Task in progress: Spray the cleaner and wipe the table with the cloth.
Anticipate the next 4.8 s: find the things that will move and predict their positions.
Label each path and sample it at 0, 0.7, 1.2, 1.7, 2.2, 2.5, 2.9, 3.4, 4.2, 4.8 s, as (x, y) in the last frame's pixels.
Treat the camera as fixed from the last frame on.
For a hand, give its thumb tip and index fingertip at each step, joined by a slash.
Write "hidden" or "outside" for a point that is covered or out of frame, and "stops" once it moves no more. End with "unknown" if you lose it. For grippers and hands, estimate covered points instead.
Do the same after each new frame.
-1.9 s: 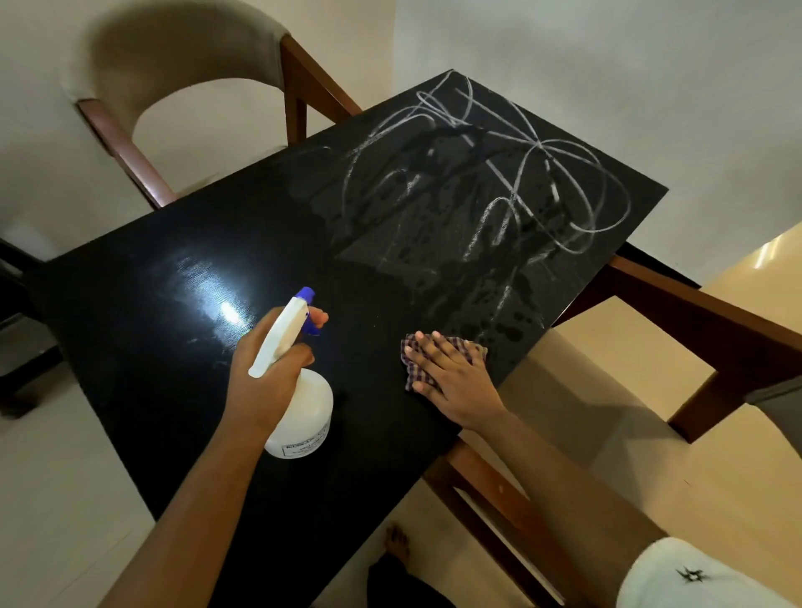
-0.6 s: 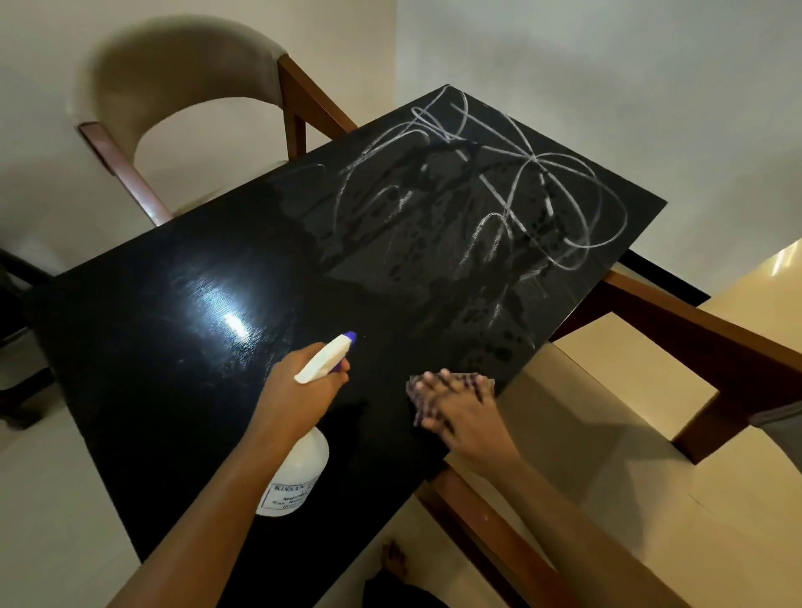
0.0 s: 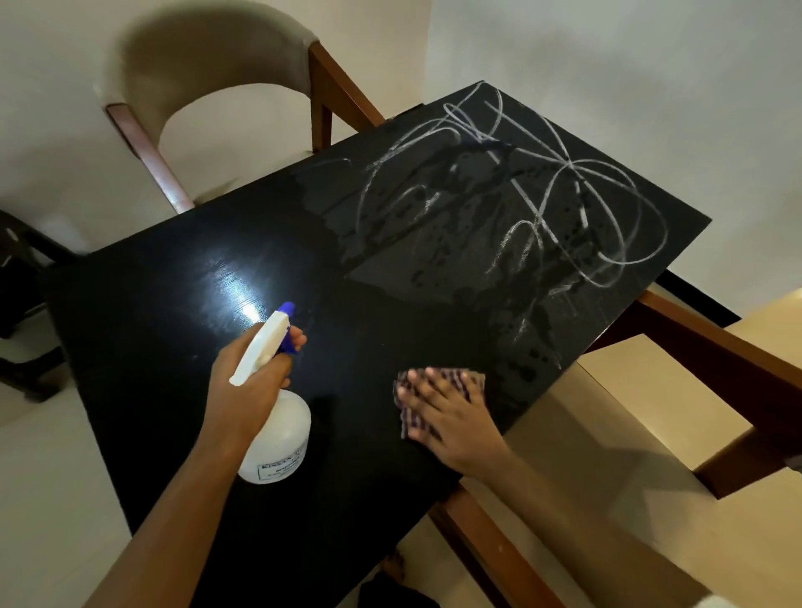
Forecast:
white spray bottle with blue nozzle: (273, 404) (274, 382) (279, 370) (260, 369) (246, 286) (238, 248) (246, 233) (237, 230) (230, 192) (227, 197)
checkered cloth: (436, 399) (421, 387) (412, 306) (392, 262) (371, 238) (345, 279) (352, 210) (336, 202) (328, 173) (312, 162)
left hand: (287, 352)/(303, 332) (281, 341)/(297, 318) (286, 332)/(297, 303) (267, 332)/(280, 302) (249, 255)/(252, 233) (236, 223)/(237, 200) (243, 208)/(238, 185) (240, 191)/(244, 169) (226, 157)/(227, 139) (215, 165)/(207, 151)
right hand: (413, 424)/(403, 385) (408, 421)/(393, 383) (386, 321)/(385, 292) (363, 274)/(364, 249) (344, 250)/(346, 225) (331, 304)/(318, 278) (327, 222)/(329, 200) (312, 212)/(311, 191) (302, 181)/(304, 162) (284, 168)/(288, 152)

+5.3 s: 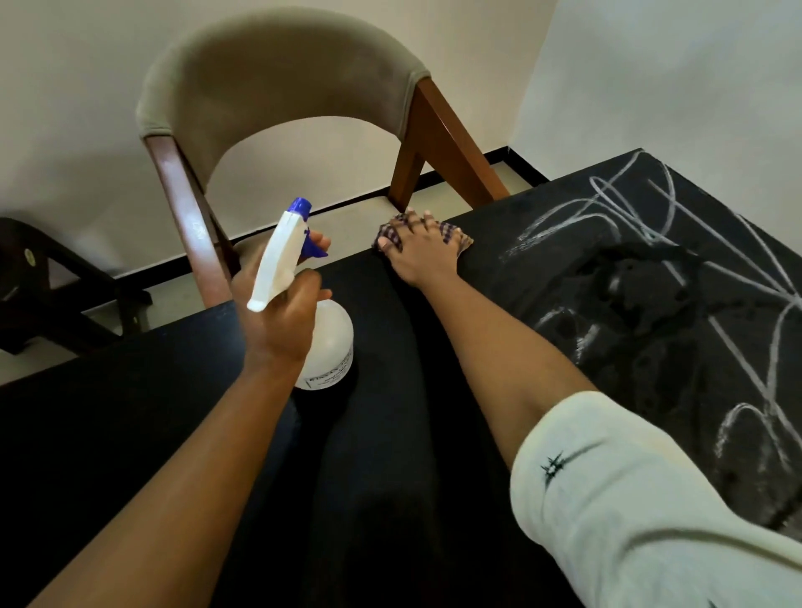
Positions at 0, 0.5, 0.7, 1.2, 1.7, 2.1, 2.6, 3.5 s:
white spray bottle with blue nozzle: (316, 308) (317, 310) (318, 311) (336, 350) (495, 604) outside outside outside
checkered cloth: (424, 236) (455, 308) (460, 315) (545, 441) outside outside outside outside
left hand: (311, 266)/(298, 223) (309, 263)/(294, 222) (308, 262)/(292, 224) (335, 297)/(330, 264) (486, 531)/(515, 466) outside outside outside
right hand: (383, 239)/(395, 216) (417, 310)/(441, 275) (415, 310)/(436, 274) (507, 434)/(523, 379) outside/(626, 535) outside outside outside

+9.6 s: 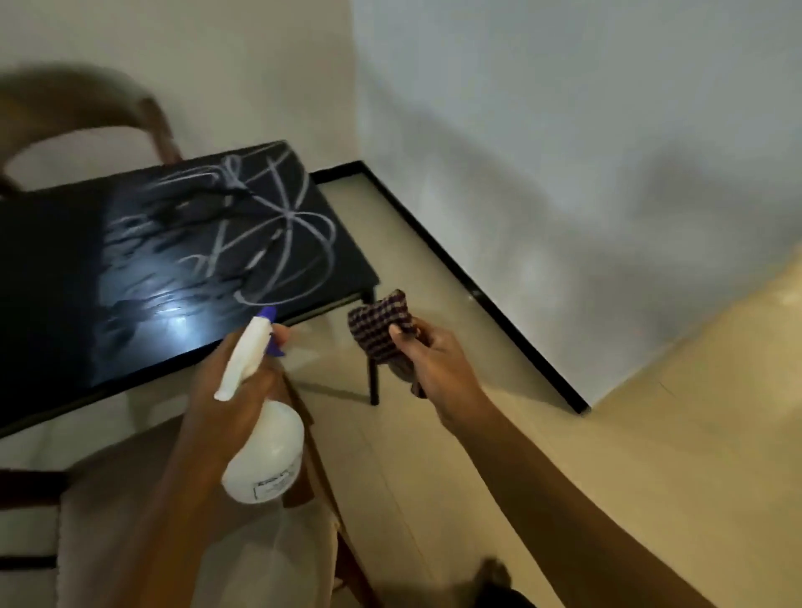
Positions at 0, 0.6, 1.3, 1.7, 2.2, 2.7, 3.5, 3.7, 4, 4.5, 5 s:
white spray bottle with blue nozzle: (262, 417) (166, 419) (148, 443) (134, 414) (116, 399) (118, 416) (113, 417) (105, 409) (105, 404) (96, 411) (105, 391)
checkered cloth: (383, 331) (224, 223) (169, 214) (135, 339) (134, 317) (114, 357) (112, 353) (165, 281) (107, 342) (140, 289) (162, 260)
left hand: (274, 366)/(286, 340) (145, 376)/(116, 377) (124, 402)/(121, 397) (110, 394)/(97, 386) (91, 377)/(79, 372) (88, 394)/(74, 395) (80, 402)/(60, 397) (79, 384)/(60, 390) (75, 382)/(51, 393) (69, 400)/(33, 402) (77, 373)/(35, 386)
right hand: (393, 329)/(381, 325) (248, 196)/(220, 210) (174, 221)/(167, 210) (130, 373)/(103, 345) (126, 345)/(92, 338) (97, 391)/(58, 371) (107, 379)/(80, 355) (150, 298)/(143, 272) (89, 373)/(70, 340) (119, 314)/(112, 285) (144, 273)/(144, 252)

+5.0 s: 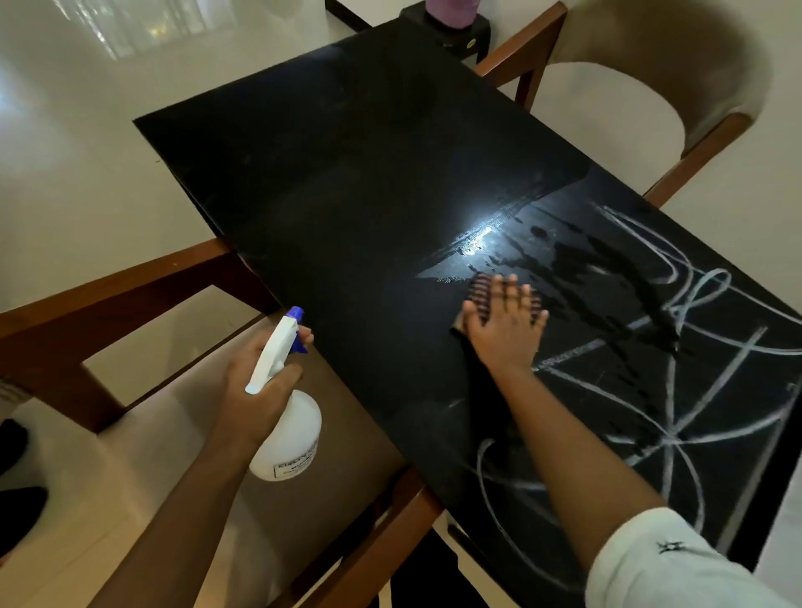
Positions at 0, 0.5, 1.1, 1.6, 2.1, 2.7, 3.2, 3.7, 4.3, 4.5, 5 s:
white spray bottle with blue nozzle: (284, 405) (281, 404) (274, 385) (299, 300) (369, 259) (451, 199) (462, 179) (463, 180) (474, 169) (482, 163) (485, 160)
checkered cloth: (499, 307) (449, 281) (458, 268) (476, 261) (548, 260) (548, 261) (523, 232) (517, 218) (569, 204) (590, 215) (620, 196)
left hand: (298, 363)/(276, 330) (295, 363)/(282, 334) (290, 347)/(276, 322) (317, 264)/(339, 226) (409, 219)/(430, 194) (517, 179)/(512, 176) (472, 156)/(496, 126) (468, 157)/(474, 118) (484, 143)/(484, 113) (489, 141)/(495, 106) (494, 138)/(496, 105)
right hand: (470, 303)/(500, 279) (424, 285)/(448, 254) (431, 269)/(453, 240) (442, 261)/(463, 233) (521, 257)/(550, 236) (523, 254)/(547, 240) (503, 226)/(518, 204) (496, 215)/(510, 192) (549, 195)/(567, 178) (568, 194)/(596, 186) (601, 178)/(622, 172)

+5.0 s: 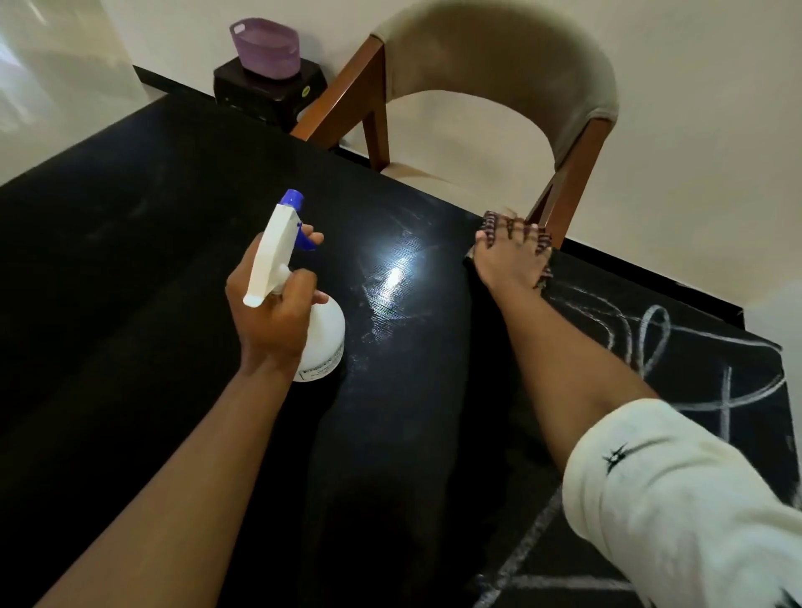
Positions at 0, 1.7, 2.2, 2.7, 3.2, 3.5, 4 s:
white spray bottle with blue nozzle: (305, 301) (308, 303) (318, 304) (330, 306) (486, 443) (465, 423) (474, 350)
checkered cloth: (514, 247) (473, 268) (569, 239) (686, 289) (715, 333) (695, 285) (602, 301)
left hand: (308, 263)/(290, 216) (311, 263)/(292, 233) unknown
right hand: (485, 233)/(506, 217) (446, 269)/(454, 236) (561, 236)/(570, 224) (710, 263)/(697, 265) (761, 309)/(732, 303) (713, 276)/(697, 270) (573, 290)/(589, 265)

